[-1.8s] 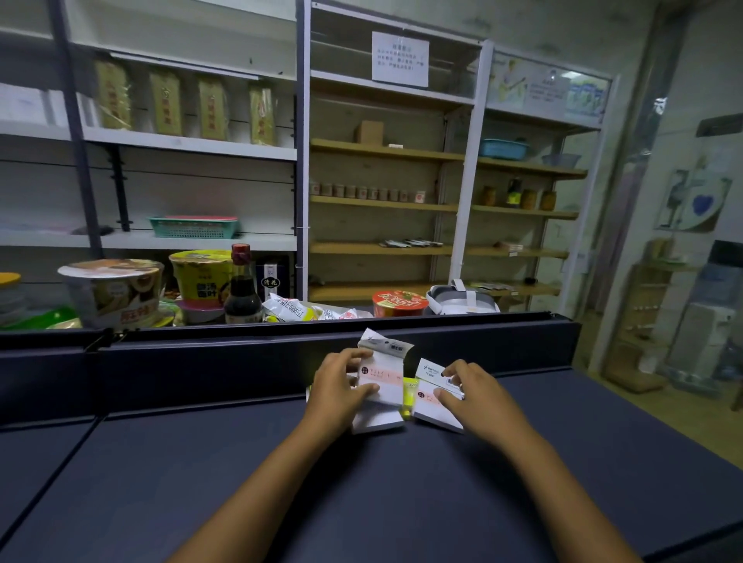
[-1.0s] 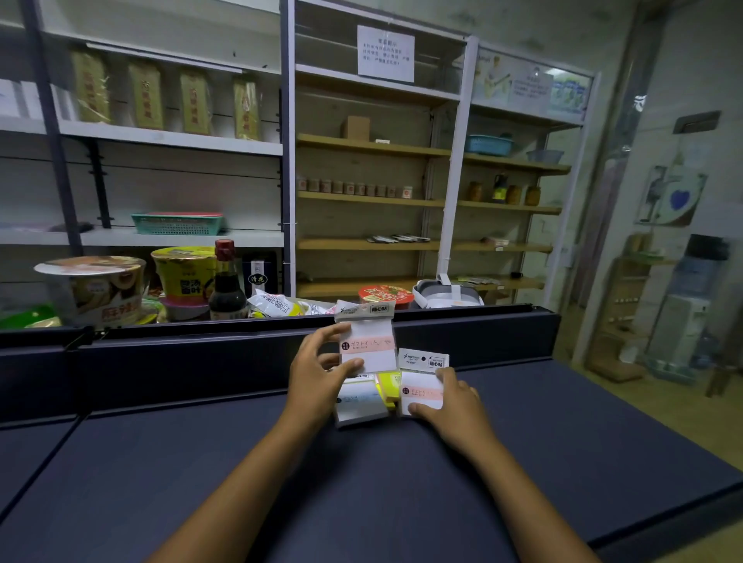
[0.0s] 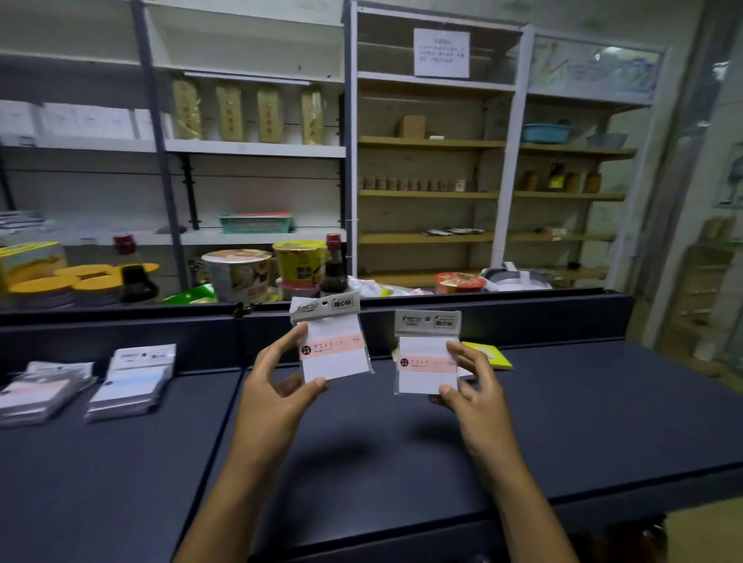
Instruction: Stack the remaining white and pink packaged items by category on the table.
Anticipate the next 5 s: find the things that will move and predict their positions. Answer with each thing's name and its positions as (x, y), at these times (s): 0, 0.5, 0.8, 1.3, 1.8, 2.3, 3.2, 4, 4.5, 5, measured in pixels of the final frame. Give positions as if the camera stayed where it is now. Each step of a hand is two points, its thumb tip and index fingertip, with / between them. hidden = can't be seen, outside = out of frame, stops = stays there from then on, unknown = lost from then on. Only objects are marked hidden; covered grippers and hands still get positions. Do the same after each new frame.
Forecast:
white note pack with pink stripe: (332, 342) (141, 396) (11, 410) outside outside outside outside hidden hidden hidden
white note pack with pink stripe: (426, 356) (297, 381) (196, 379) (77, 374) (11, 343) (8, 313) outside outside stops
left hand: (326, 382)/(309, 326) (145, 445)/(126, 376) (14, 468)/outside outside outside outside/(0, 363) outside outside outside (172, 385)/(183, 366)
right hand: (444, 388)/(447, 347) (321, 415)/(326, 368) (230, 408)/(233, 360) (124, 407)/(117, 355) (61, 373)/(48, 328) (56, 338)/(45, 300) (31, 360)/(40, 330) (12, 387)/(42, 364) (68, 387)/(97, 362) (262, 422)/(291, 388)

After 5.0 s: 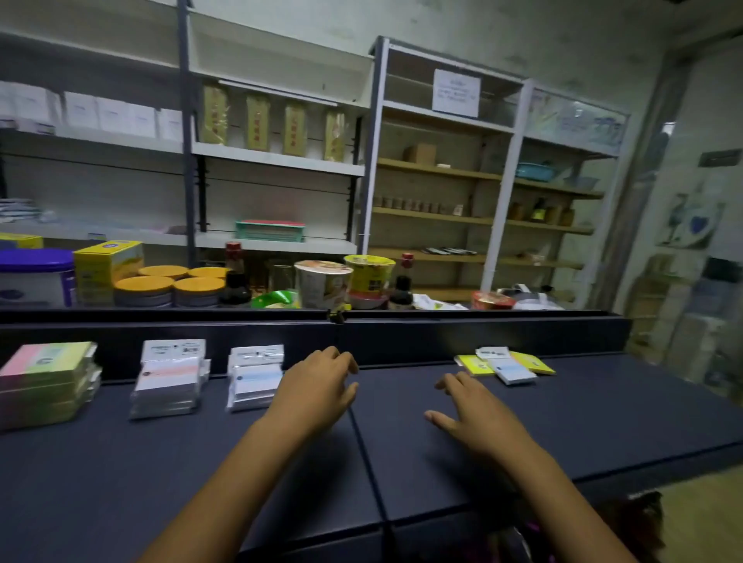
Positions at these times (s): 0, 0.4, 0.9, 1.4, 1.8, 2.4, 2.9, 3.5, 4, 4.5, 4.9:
white note pack with blue stripe: (506, 366) (506, 366) (506, 366) (506, 366) (510, 366) (509, 355) (503, 330) (500, 334) (501, 357) (456, 398) (366, 440)
yellow sticky note pad: (533, 363) (533, 363) (533, 363) (533, 363) (533, 363) (532, 363) (530, 363) (536, 357) (552, 365) (518, 402) (449, 414)
left hand: (361, 375)/(359, 361) (485, 400)/(477, 385) (508, 379)/(500, 366) (516, 365)/(510, 354) (523, 366)/(498, 353) (512, 359)/(503, 349) (509, 339)/(501, 333) (504, 343)/(496, 336) (508, 378)/(498, 360) (458, 435)/(440, 409) (358, 494)/(336, 474)
right hand: (424, 408)/(434, 382) (539, 434)/(545, 408) (558, 408)/(564, 390) (561, 380)/(564, 367) (556, 360)/(555, 349) (545, 352)/(543, 347) (542, 370)/(539, 346) (548, 375)/(547, 343) (565, 388)/(576, 343) (533, 432)/(554, 374) (464, 448)/(484, 382)

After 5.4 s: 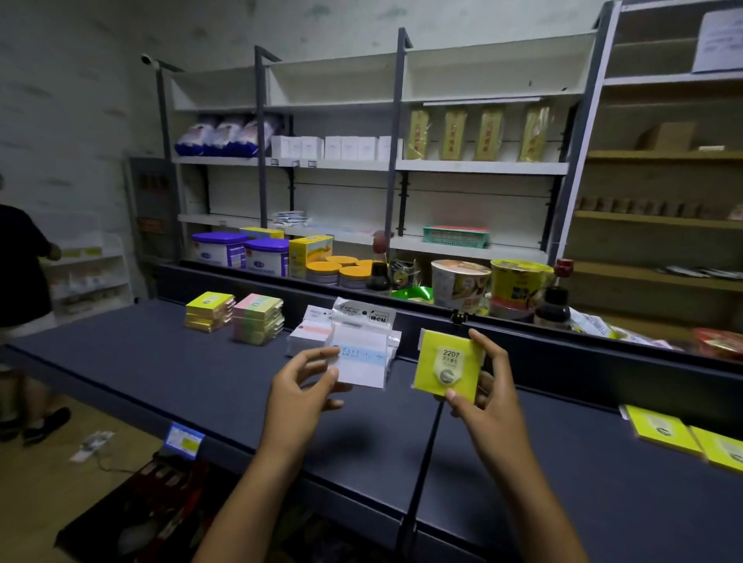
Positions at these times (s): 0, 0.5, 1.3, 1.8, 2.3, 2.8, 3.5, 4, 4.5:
yellow sticky note pad: (448, 366) (437, 333) (408, 334) (355, 334) (222, 310) (162, 291) (174, 285) (183, 291) (167, 287)
left hand: (333, 371)/(337, 354) (357, 347)/(360, 335) (358, 347)/(356, 342) (309, 345)/(309, 337) (192, 328)/(194, 318) (151, 310)/(152, 302) (145, 301)/(149, 294) (149, 304)/(154, 297) (192, 304)/(197, 297)
right hand: (448, 393)/(467, 333) (439, 359)/(455, 307) (417, 361)/(433, 311) (369, 359)/(372, 327) (241, 335)/(246, 303) (183, 313)/(190, 288) (188, 297)/(201, 282) (198, 298)/(213, 290) (236, 305)/(248, 292)

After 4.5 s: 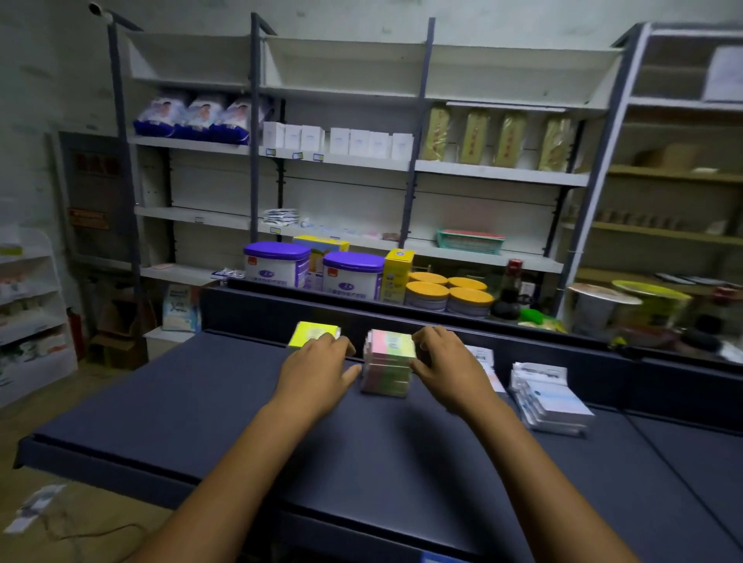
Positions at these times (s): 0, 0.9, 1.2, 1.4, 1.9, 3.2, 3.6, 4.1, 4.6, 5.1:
left hand: (361, 360)/(353, 347) outside outside outside outside outside outside outside outside outside
right hand: (410, 356)/(414, 337) outside outside outside outside outside outside outside outside outside

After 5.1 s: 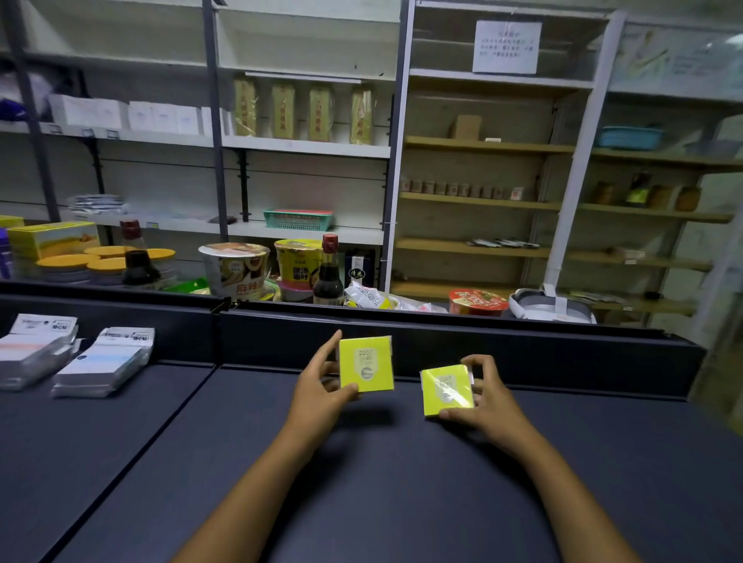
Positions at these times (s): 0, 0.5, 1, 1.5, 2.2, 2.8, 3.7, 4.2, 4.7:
yellow sticky note pad: (366, 363) (251, 392) outside outside outside outside outside outside outside
yellow sticky note pad: (447, 390) (385, 403) (120, 488) outside outside outside outside outside outside
left hand: (355, 388)/(341, 332) (242, 425)/(212, 364) outside outside outside outside outside outside outside
right hand: (442, 422)/(461, 369) (381, 440)/(409, 374) (95, 548)/(150, 442) outside outside outside outside outside outside

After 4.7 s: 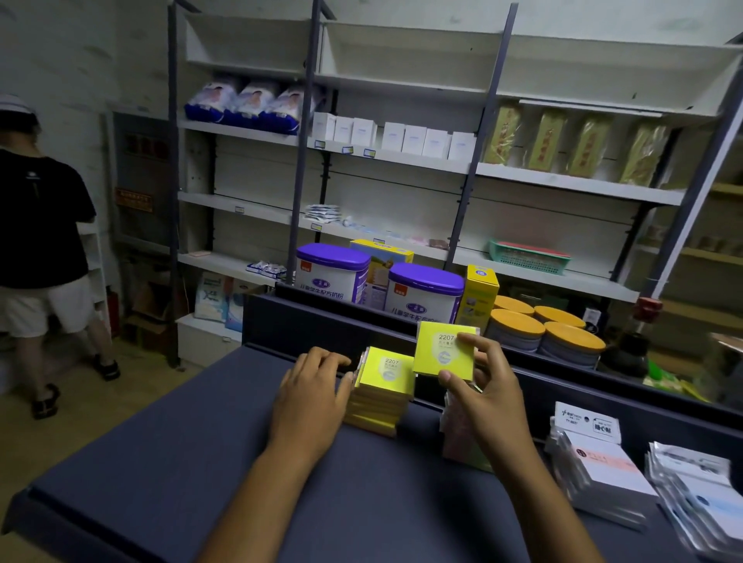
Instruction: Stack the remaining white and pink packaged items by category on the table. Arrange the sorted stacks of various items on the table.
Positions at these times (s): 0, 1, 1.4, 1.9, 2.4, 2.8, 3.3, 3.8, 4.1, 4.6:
yellow sticky note pad: (446, 351) (392, 367) stops
stack of white note packs with blue stripes: (701, 506) (701, 506) (701, 506) (701, 506) (701, 506) (713, 512) (733, 501) (731, 502) (726, 501) outside
left hand: (350, 370)/(348, 355) (336, 377)/(338, 358) (392, 382)/(388, 363) (668, 458)/(651, 436) outside/(714, 501) (723, 503)/(678, 471) (738, 528)/(708, 477) (732, 529)/(714, 483) (733, 541)/(706, 485) outside/(742, 465)
right hand: (440, 373)/(456, 339) (389, 383)/(396, 363) (489, 418)/(493, 386) outside/(736, 473) outside outside outside outside outside outside

